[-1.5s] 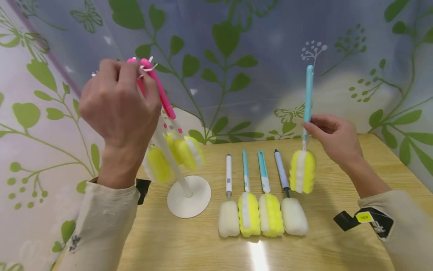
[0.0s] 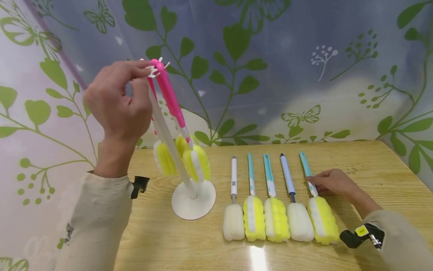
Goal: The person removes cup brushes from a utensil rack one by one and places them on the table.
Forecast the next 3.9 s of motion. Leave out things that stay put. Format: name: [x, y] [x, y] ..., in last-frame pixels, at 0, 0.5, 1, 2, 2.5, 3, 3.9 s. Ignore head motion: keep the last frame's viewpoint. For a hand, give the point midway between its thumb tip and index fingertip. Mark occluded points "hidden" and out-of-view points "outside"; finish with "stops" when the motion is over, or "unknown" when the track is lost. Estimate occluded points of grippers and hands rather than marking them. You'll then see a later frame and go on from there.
pink-handled yellow sponge brush: [183, 129] [183, 129] [183, 129] [183, 129] [183, 129] [173, 135] [211, 130]
right hand: [305, 179] [307, 179] [310, 174] [246, 150] [194, 135] [176, 129] [210, 125]

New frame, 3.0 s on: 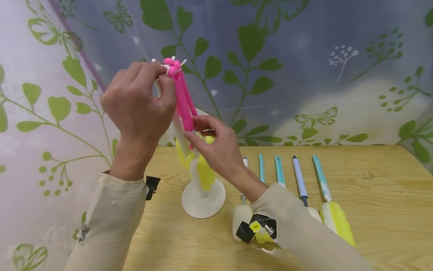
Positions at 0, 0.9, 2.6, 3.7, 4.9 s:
pink-handled yellow sponge brush: [190, 135] [231, 133] [358, 197] [354, 205] [354, 205]
white utensil rack with rotating hooks: [183, 145] [186, 149] [189, 148] [188, 154] [183, 150]
left hand: [164, 77] [161, 80] [154, 76] [151, 84] [159, 80]
right hand: [190, 128] [223, 125] [345, 176] [340, 173] [210, 144]

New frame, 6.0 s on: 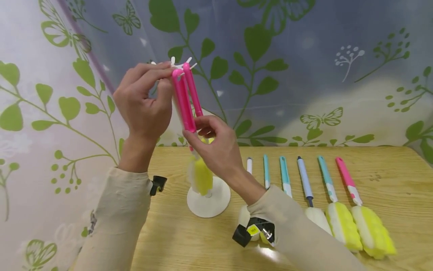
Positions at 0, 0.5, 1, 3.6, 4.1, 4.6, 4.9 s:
pink-handled yellow sponge brush: [191, 135] [204, 135] [303, 129] [383, 201] stops
white utensil rack with rotating hooks: [189, 147] [193, 144] stops
left hand: [170, 74] [171, 77] [172, 75] [181, 73] stops
right hand: [190, 128] [202, 130] [296, 123] unknown

